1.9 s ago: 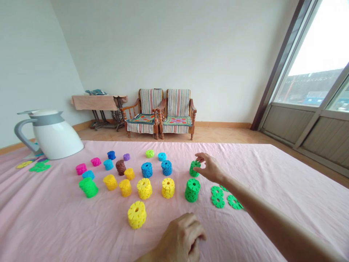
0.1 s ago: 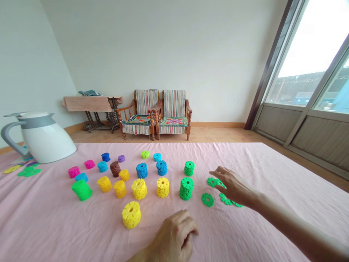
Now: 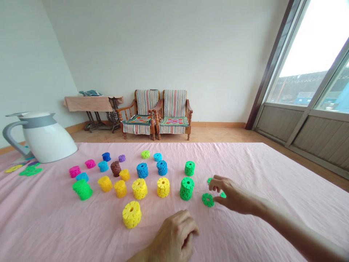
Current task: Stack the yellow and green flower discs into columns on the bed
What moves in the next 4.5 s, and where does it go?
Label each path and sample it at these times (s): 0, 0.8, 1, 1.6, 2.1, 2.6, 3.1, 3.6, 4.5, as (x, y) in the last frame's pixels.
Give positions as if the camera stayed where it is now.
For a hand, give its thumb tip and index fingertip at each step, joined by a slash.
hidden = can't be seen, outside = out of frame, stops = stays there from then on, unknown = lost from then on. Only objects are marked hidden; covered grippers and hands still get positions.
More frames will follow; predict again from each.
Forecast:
green flower disc: (208, 199) (210, 202) (208, 201) (203, 201) (201, 203) (203, 201) (191, 164) stops
right hand: (216, 196)/(211, 192) (217, 208)/(210, 200) (214, 208)/(207, 200) (212, 210)/(202, 201) (208, 212)/(200, 201) (209, 209)/(202, 199) (191, 167)/(192, 161) (192, 165)/(193, 158) (242, 204)/(236, 198)

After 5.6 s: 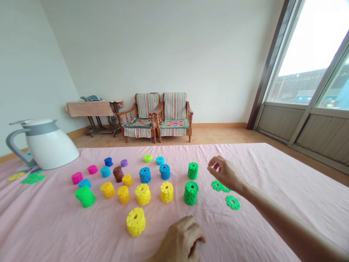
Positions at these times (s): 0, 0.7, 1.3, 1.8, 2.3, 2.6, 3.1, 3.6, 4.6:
green flower disc: (233, 202) (235, 202) (229, 199) (194, 165) stops
right hand: (206, 166)/(207, 166) (240, 206)/(234, 200) (232, 205)/(225, 197) (194, 169)/(195, 162) (193, 167)/(194, 162) (193, 172)/(189, 161) (196, 176)/(186, 169) (196, 175)/(188, 170) (205, 172)/(202, 176)

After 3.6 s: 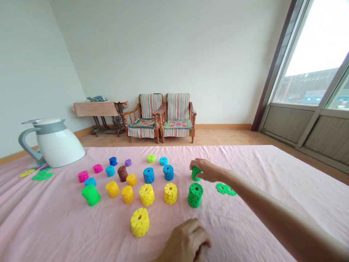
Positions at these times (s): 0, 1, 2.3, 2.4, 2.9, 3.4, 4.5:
green flower disc: (221, 188) (221, 188) (221, 188) (221, 188) (221, 188) (222, 190) (198, 165)
green flower disc: (231, 191) (231, 191) (212, 169) (204, 166) (197, 166) (197, 166) hidden
right hand: (200, 176)/(191, 171) (209, 174)/(206, 177) (217, 169)/(217, 170) (208, 165)/(208, 167) (203, 163)/(204, 164) (228, 194)/(223, 186) (202, 163)/(203, 162)

